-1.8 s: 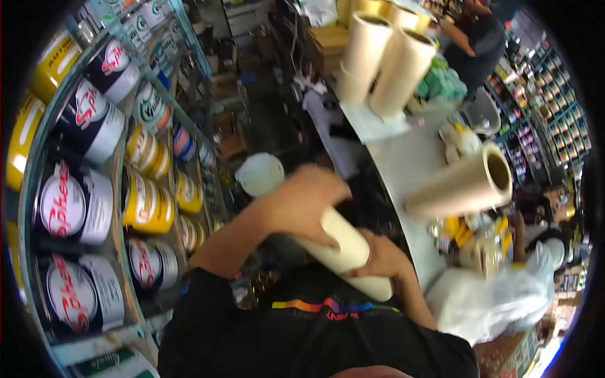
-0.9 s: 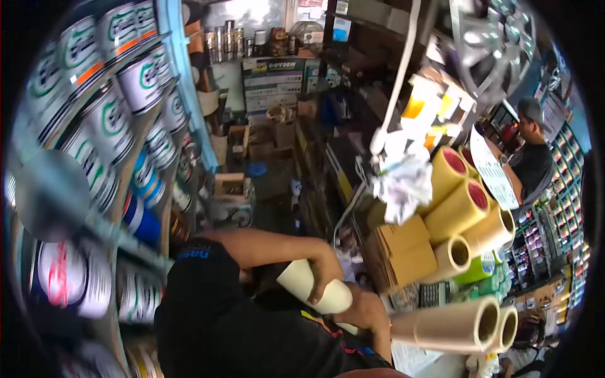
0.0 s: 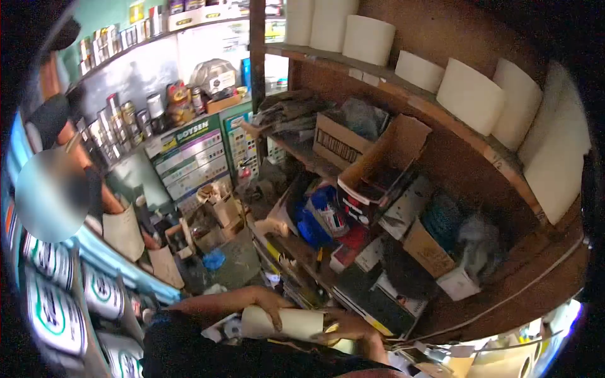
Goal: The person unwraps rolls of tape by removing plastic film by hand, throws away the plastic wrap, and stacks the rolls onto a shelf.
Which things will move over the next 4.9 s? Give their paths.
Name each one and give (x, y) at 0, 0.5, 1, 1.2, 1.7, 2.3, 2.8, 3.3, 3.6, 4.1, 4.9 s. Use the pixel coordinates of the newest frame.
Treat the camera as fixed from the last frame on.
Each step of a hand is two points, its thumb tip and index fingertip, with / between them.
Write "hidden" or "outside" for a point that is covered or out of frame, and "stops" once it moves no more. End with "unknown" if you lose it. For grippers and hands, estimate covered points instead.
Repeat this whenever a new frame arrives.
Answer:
long cream stack of tape rolls: (282, 324) (216, 118) (208, 73) (210, 78) (194, 73) (284, 8) (364, 17) (366, 23) stops
short cream stack of tape rolls: (340, 344) (321, 266) (373, 31) (358, 36) (358, 36) (387, 40) (434, 38) (454, 18) (470, 24) (423, 41) (421, 58)
short cream stack of tape rolls: (369, 40) (369, 40) (369, 40) (360, 38) (264, 26) (210, 22) stops
single cream tape roll: (420, 66) (420, 66) (420, 66) (420, 66) (420, 66) (420, 66) (420, 66) (432, 72) (412, 46) outside outside
single cream tape roll: (417, 78) (417, 78) (417, 78) (417, 78) (417, 78) (417, 78) (417, 78) (417, 78) (417, 78) (406, 35) outside
left hand: (281, 330)/(298, 314) (216, 136)/(226, 112) (183, 95)/(202, 69) (185, 99)/(204, 75) (167, 100)/(191, 71) (271, 4)/(288, 3) (377, 48)/(348, 6) (416, 77)/(418, 54) (407, 63)/(422, 39) outside outside
right hand: (317, 340)/(314, 316) (294, 287)/(320, 251) (364, 22)/(379, 5) (361, 30)/(377, 22) (279, 19)/(289, 6) (384, 32)/(412, 14) (415, 27)/(439, 8) (445, 2)/(478, 2) (465, 10)/(492, 17) (409, 37)/(429, 18) outside

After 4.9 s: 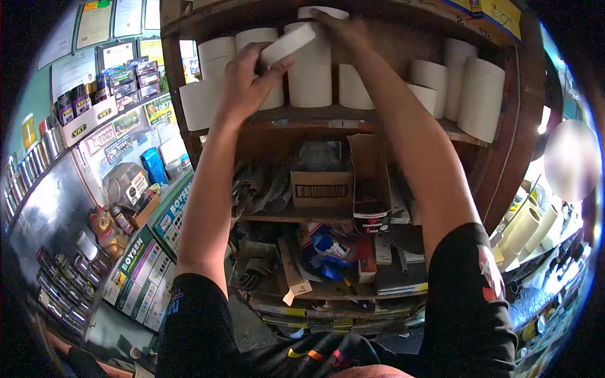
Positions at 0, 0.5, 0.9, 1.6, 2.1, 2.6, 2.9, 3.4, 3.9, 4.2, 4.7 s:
single cream tape roll: (288, 45) (329, 39) (366, 64) hidden hidden hidden hidden (354, 58) stops
single cream tape roll: (322, 13) hidden hidden hidden hidden hidden hidden hidden (311, 18) stops
medium cream stack of tape rolls: hidden hidden (527, 232) (528, 229) (534, 236) (536, 253) (530, 283) (549, 307) (482, 145) (428, 93) (413, 66)
short cream stack of tape rolls: hidden hidden (508, 256) (508, 256) (508, 256) (508, 256) (507, 282) (507, 298) (375, 242) (310, 224) (304, 76)
left hand: (284, 59)/(272, 48) (341, 78)/(334, 61) (362, 79)/(367, 56) (334, 87)/(328, 57) (345, 76)/(332, 65) (510, 291)/(519, 262) (506, 289)/(517, 268) (501, 316)/(513, 272) (377, 286)/(341, 212) (327, 269)/(250, 200) (318, 67)/(264, 40)
right hand: (314, 14)/(326, 14) (377, 83)/(401, 61) (535, 233)/(548, 237) (515, 234)/(533, 237) (521, 237)/(534, 241) (523, 255)/(536, 254) (520, 286)/(530, 287) (507, 293)/(519, 291) (469, 217)/(493, 204) (464, 168)/(482, 124) (377, 104)/(430, 70)

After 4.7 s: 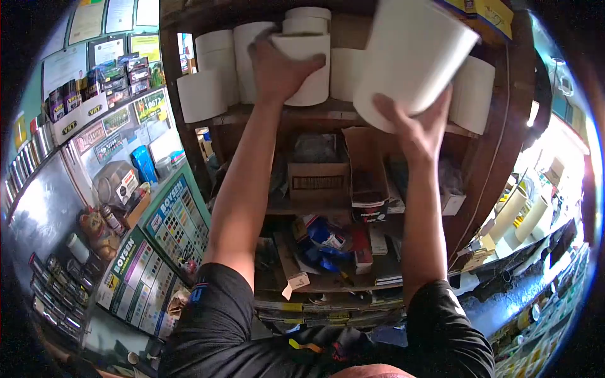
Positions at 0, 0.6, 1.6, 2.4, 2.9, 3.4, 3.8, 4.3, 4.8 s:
single cream tape roll: (348, 53) (348, 53) (348, 53) (348, 53) (354, 54) (360, 55) (359, 38) outside (296, 10)
medium cream stack of tape rolls: (414, 61) (366, 62) (206, 115) (291, 63) (299, 62) stops
short cream stack of tape rolls: (302, 70) (304, 79) (310, 63) (376, 33) (365, 68) (415, 58) (401, 44) (351, 33) (349, 35)
left hand: (319, 60)/(266, 33) (329, 49)/(298, 17) (181, 152)/(146, 148) (307, 36)/(296, 13) (407, 76)/(357, 58) (375, 39)/(359, 32) (364, 51)/(350, 39) (309, 9)/outside (302, 16)/(262, 3)
right hand: (382, 95)/(428, 66) (351, 89)/(388, 71) (299, 67)/(357, 30) (357, 27)/(399, 18) (349, 103)/(382, 47) (400, 51)/(422, 35) (396, 38)/(412, 30) (335, 30)/(367, 21) (326, 46)/(356, 29)

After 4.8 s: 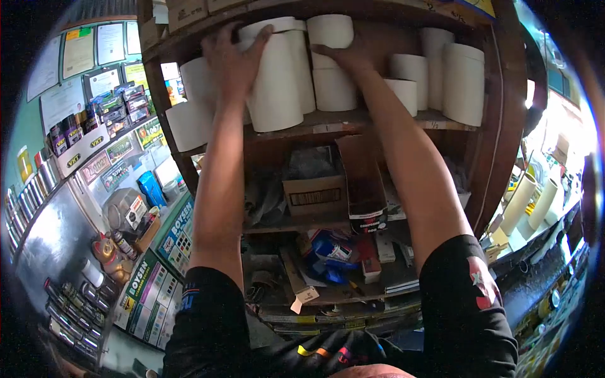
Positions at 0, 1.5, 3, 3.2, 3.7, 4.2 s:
long cream stack of tape rolls: (520, 198) (519, 198) (530, 193) (533, 186) (550, 197) (500, 223)
small cream stack of tape rolls: hidden (507, 225) (522, 209) (526, 204) (542, 232) (520, 260)
left hand: (272, 33)/(233, 25) (227, 64)/(204, 58) (512, 242)/(507, 232) (512, 240)/(506, 230) (548, 233)/(533, 200) (500, 257)/(458, 194)
right hand: (307, 57)/(337, 35) (508, 212)/(520, 206) (526, 192)/(537, 184) (527, 187)/(538, 175) (542, 222)/(552, 205) (513, 272)/(515, 236)

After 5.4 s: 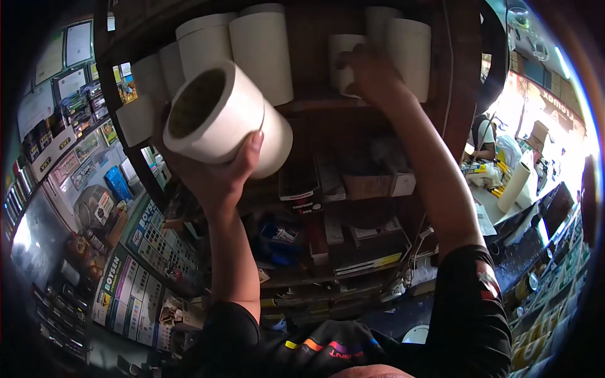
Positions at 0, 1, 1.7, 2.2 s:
long cream stack of tape rolls: (229, 121) (261, 50) (260, 60) hidden
small cream stack of tape rolls: (347, 51) (326, 28) (327, 34) (425, 232)
left hand: (250, 131)/(165, 108) (277, 6)/outside (264, 57)/(225, 38) (405, 218)/(383, 181)
right hand: (345, 81)/(342, 64) (308, 36)/(351, 9) (326, 23)/(363, 8) (453, 249)/(465, 204)

